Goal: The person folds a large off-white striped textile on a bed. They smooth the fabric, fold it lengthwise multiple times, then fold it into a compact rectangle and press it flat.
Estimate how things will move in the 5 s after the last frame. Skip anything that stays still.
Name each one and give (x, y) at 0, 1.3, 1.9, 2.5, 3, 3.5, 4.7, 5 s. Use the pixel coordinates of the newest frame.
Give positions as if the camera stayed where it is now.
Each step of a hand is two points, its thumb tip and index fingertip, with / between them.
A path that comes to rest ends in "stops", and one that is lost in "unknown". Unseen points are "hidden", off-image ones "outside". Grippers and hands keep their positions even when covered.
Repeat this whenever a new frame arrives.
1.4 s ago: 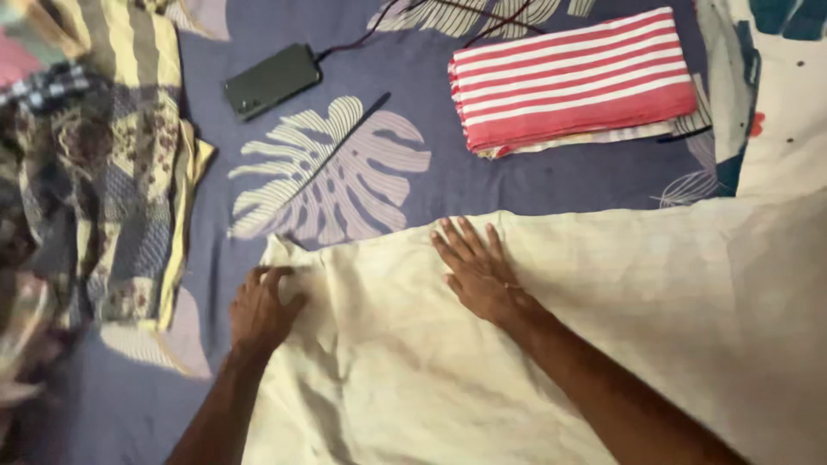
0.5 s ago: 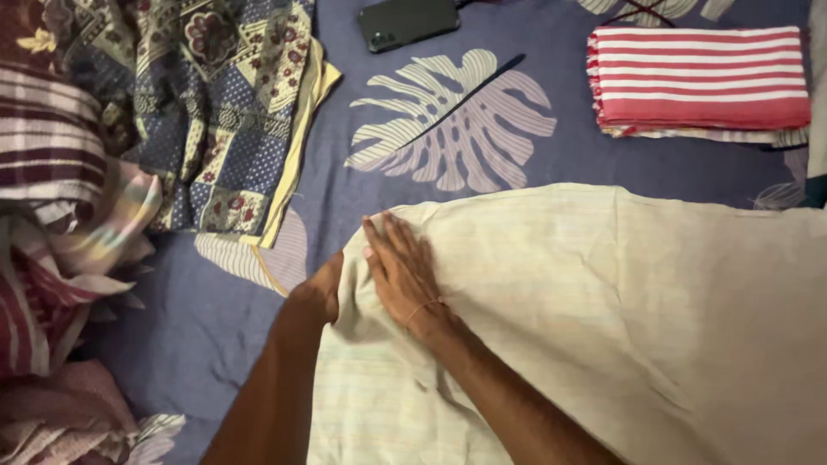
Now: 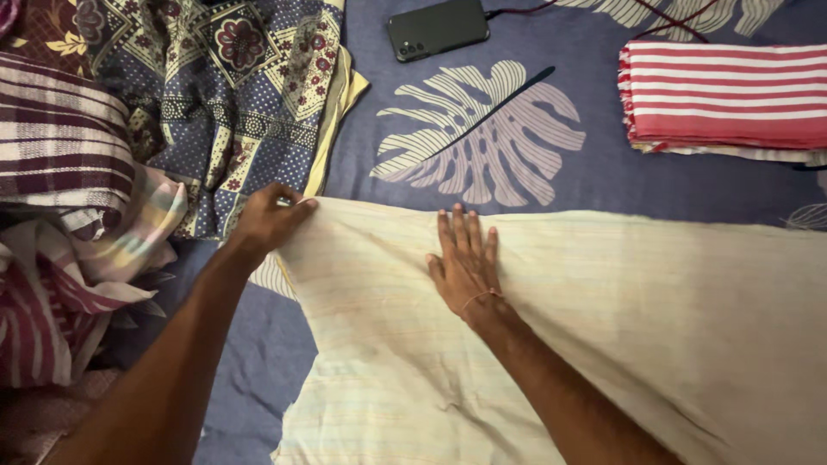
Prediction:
large off-white striped textile: (588, 355) (490, 362) (451, 394) (445, 386) (408, 399) (353, 457) outside outside
left hand: (314, 205)/(301, 206) outside outside outside outside outside outside outside
right hand: (429, 258)/(446, 214) (346, 234)/(330, 209) (320, 230)/(312, 199) (298, 265)/(301, 239) (280, 225)/(279, 226) (202, 460)/(180, 413) outside outside

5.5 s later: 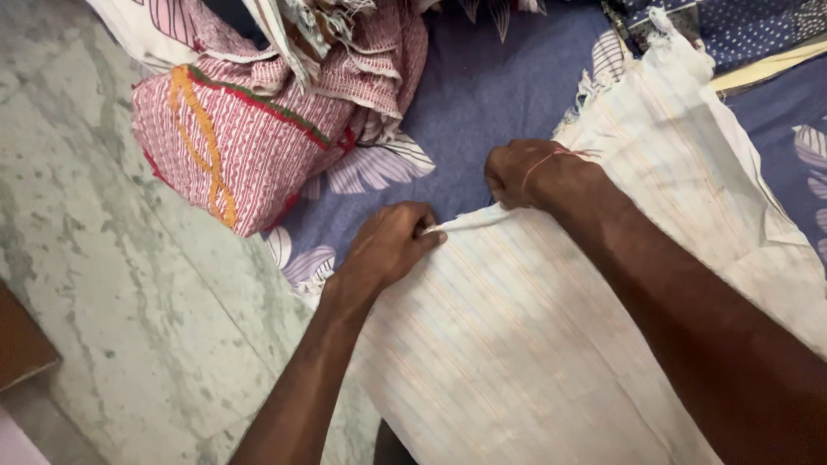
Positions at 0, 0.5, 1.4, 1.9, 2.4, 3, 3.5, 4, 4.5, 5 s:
large off-white striped textile: (607, 342) (641, 344) (697, 306) (695, 293) (645, 321) (708, 399) outside outside outside outside
left hand: (441, 239)/(428, 232) (548, 204)/(521, 187) (679, 106)/(666, 100) (676, 82)/(639, 88) (540, 222)/(524, 198) (621, 239)/(627, 201) (647, 324)/(653, 270) outside outside outside
right hand: (504, 189)/(498, 183) (635, 97)/(634, 75) (808, 29)/(814, 39) (752, 24)/(762, 2) (586, 190)/(559, 161) (606, 281)/(637, 255) (718, 389)/(776, 381) outside outside outside

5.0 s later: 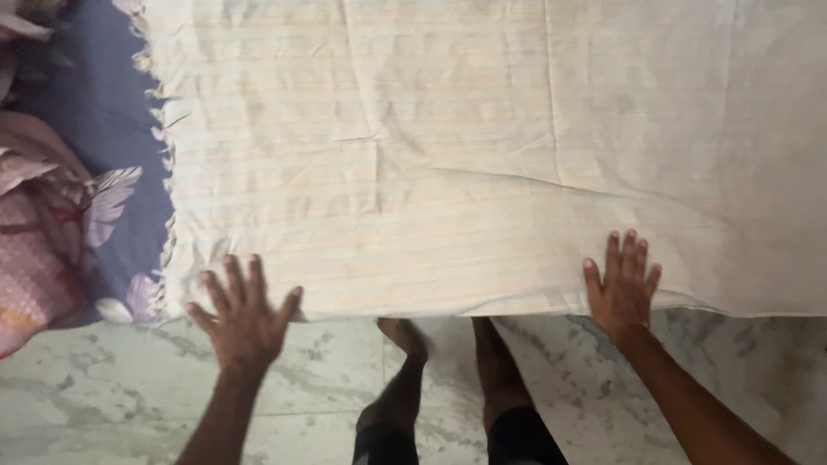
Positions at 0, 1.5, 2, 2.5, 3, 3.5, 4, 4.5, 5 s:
large off-white striped textile: (530, 142) (482, 218) (473, 173) (479, 103) (454, 103) (480, 2) outside outside outside
left hand: (297, 292)/(250, 255) (208, 343)/(220, 334) (154, 323)/(120, 341) (397, 215)/(383, 169) (274, 197)/(238, 180) outside outside outside outside
right hand: (585, 262)/(616, 232) (524, 331)/(512, 323) (549, 311)/(554, 313) (475, 196)/(498, 161) (600, 198)/(640, 179) outside outside outside outside

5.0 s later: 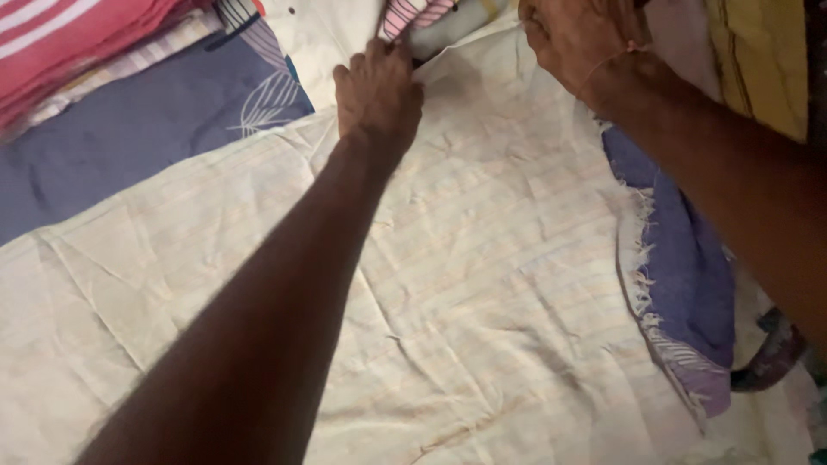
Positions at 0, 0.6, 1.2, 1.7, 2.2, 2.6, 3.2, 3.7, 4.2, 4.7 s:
large off-white striped textile: (375, 310) (360, 344) (322, 420) outside outside outside outside outside outside outside
left hand: (417, 91)/(403, 56) (398, 214)/(406, 196) (421, 304)/(428, 288) (436, 387)/(442, 373) (438, 451)/(448, 437) outside outside outside outside outside
right hand: (525, 26)/(532, 16) (525, 200)/(525, 188) (548, 286)/(545, 274) (569, 371)/(565, 358) (582, 435)/(579, 419) outside (635, 464)/(641, 440) (663, 420)/(674, 411) outside/(704, 461) outside

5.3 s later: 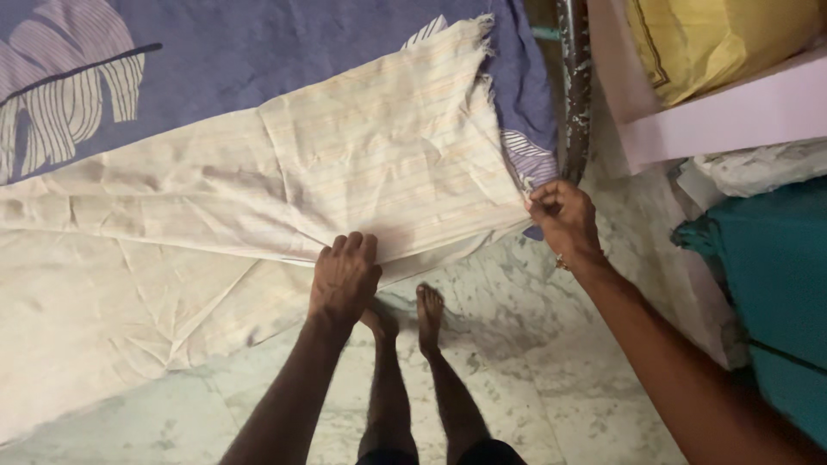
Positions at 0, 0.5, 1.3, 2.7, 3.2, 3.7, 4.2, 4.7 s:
large off-white striped textile: (246, 226) (238, 233) (194, 240) (90, 277) (5, 278) (0, 265) (35, 283) (21, 274)
left hand: (371, 268)/(369, 253) (379, 277)/(378, 266) (329, 297)/(293, 250) outside outside outside outside outside
right hand: (528, 203)/(534, 197) (531, 205)/(536, 200) (367, 240)/(368, 190) (206, 259)/(206, 213) outside outside/(24, 246) (74, 244)/(121, 242) (163, 220)/(202, 215)

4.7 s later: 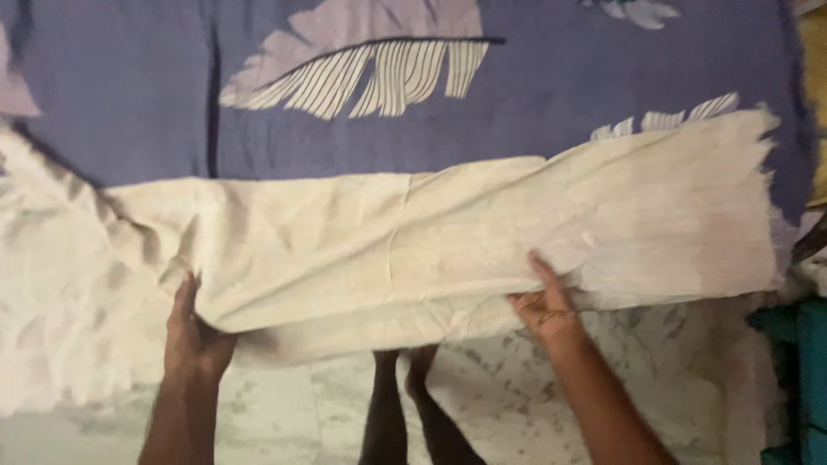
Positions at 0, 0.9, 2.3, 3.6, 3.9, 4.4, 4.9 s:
large off-white striped textile: (394, 265) (409, 263) (398, 270) (367, 284) (376, 286) (314, 274) (204, 363)
left hand: (185, 277)/(214, 263) (214, 344)/(229, 332) (250, 368)/(254, 374) (117, 400)/(150, 372) (96, 410)/(131, 387) outside/(52, 462) outside
right hand: (529, 258)/(520, 255) (590, 259)/(578, 255) (523, 294)/(523, 296) (312, 347)/(316, 324) (362, 342)/(362, 298) (374, 302)/(374, 264) (133, 369)/(145, 350)

